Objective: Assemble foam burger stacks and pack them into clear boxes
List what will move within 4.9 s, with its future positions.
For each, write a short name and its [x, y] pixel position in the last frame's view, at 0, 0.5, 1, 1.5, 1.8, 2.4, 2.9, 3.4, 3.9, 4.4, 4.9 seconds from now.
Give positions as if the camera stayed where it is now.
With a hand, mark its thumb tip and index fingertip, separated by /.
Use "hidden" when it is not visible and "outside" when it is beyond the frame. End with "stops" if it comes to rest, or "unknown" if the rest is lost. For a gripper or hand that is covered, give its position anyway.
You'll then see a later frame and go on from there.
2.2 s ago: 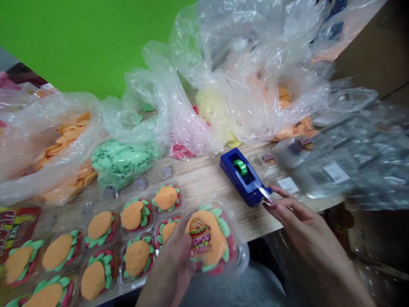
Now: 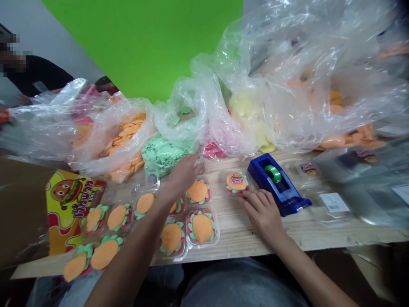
clear box with foam burger: [236, 183] [235, 174] stops
clear box with foam burger: [202, 228] [204, 230] [241, 256] [243, 232] [239, 229] [239, 217] [236, 219] [237, 220] [233, 219] [232, 218] [225, 215]
left hand: [204, 167]/[205, 161] [197, 153]/[195, 155] [193, 159]/[189, 144] [239, 239]/[239, 234] [235, 254]/[238, 240] [232, 235]/[236, 216] [208, 226]/[205, 214] [238, 237]/[237, 215] [228, 245]/[222, 219] [227, 240]/[224, 219] [222, 243]/[222, 221]
right hand: [248, 203]/[236, 201] [214, 214]/[211, 219] [255, 241]/[248, 241] [250, 223]/[245, 222] [255, 232]/[251, 223] [249, 238]/[244, 221] [245, 240]/[246, 212] [243, 239]/[242, 220] [248, 244]/[243, 221] [264, 212]/[254, 195] [237, 233]/[235, 204]

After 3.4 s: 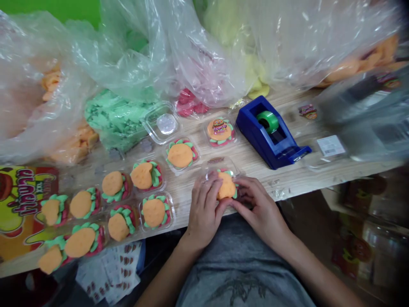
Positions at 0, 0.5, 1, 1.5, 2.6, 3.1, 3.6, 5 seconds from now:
clear box with foam burger: [224, 186] [220, 186] [220, 185] [213, 183] [205, 183] [209, 186] [209, 194] [207, 200]
left hand: [227, 199]/[224, 179] [216, 208]/[207, 186] [216, 203]/[209, 184] [210, 206]/[208, 187] [190, 195]/[181, 184] [188, 187]/[180, 174] [183, 192]/[169, 176] [176, 199]/[166, 178]
right hand: [232, 201]/[230, 182] [237, 204]/[232, 183] [258, 171]/[244, 153] [226, 196]/[221, 167] [219, 198]/[218, 171] [227, 201]/[225, 173] [228, 212]/[226, 182] [241, 222]/[242, 173]

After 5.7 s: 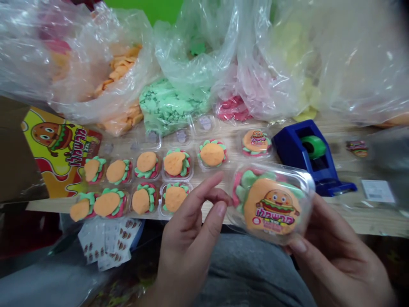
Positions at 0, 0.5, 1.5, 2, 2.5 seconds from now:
clear box with foam burger: [270, 205] [252, 200] [262, 201] [260, 201] [263, 199]
left hand: [223, 206]/[222, 178] [215, 186]/[217, 170] [234, 214]/[218, 170] [235, 210]/[216, 170] [239, 213]/[219, 167]
right hand: [286, 238]/[309, 196] [275, 232]/[292, 193] [301, 226]/[320, 191] [299, 223]/[305, 197] [304, 224]/[319, 220]

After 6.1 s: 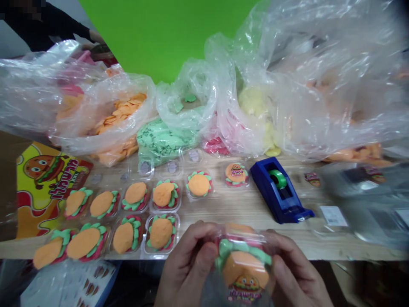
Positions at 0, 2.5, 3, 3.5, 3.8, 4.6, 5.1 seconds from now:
clear box with foam burger: [244, 266] [236, 302] [230, 299] [230, 297] outside [250, 257] [256, 259]
left hand: [214, 242]/[221, 234] [223, 282]/[225, 293] [224, 274]/[228, 277] [215, 275]/[221, 281] [230, 297]/[232, 304] [238, 267]/[231, 235] [250, 277]/[235, 227]

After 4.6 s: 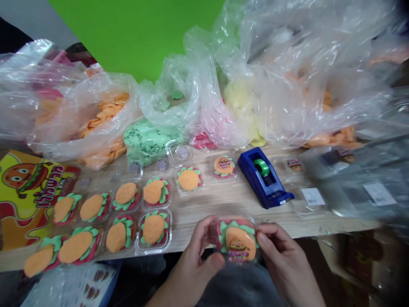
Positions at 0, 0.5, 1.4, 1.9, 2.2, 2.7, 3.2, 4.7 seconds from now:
clear box with foam burger: [236, 240] [233, 239] [211, 212] [219, 210] [219, 212] [218, 222] [237, 196] [231, 184]
clear box with foam burger: [189, 179] [189, 179] [189, 179] [189, 179] [189, 179] [189, 179] [190, 178] [204, 209]
left hand: [224, 250]/[219, 223] [227, 254]/[220, 214] [195, 199]/[202, 193] [201, 201]/[205, 185] [201, 197]/[220, 196] [212, 208]/[228, 212] [180, 159]/[180, 149] [204, 222]/[209, 206]
right hand: [255, 240]/[250, 240] [283, 191]/[280, 192] [278, 229]/[277, 239] [238, 235]/[245, 252] [233, 241]/[233, 246] [233, 239]/[224, 243] [249, 221]/[234, 215] [222, 216]/[213, 209]

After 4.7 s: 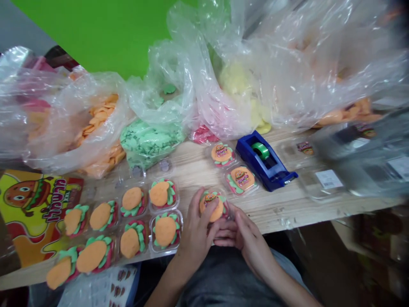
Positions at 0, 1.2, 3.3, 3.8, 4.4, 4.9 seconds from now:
clear box with foam burger: [213, 206] [219, 238] hidden [229, 223] [226, 206] [229, 201]
left hand: [215, 219]/[218, 202] [191, 238]/[193, 215] [185, 226]/[199, 228] [181, 227]/[186, 216] [175, 227]/[186, 214] [194, 235]/[200, 235]
right hand: [233, 212]/[223, 204] [250, 266]/[234, 223] unknown

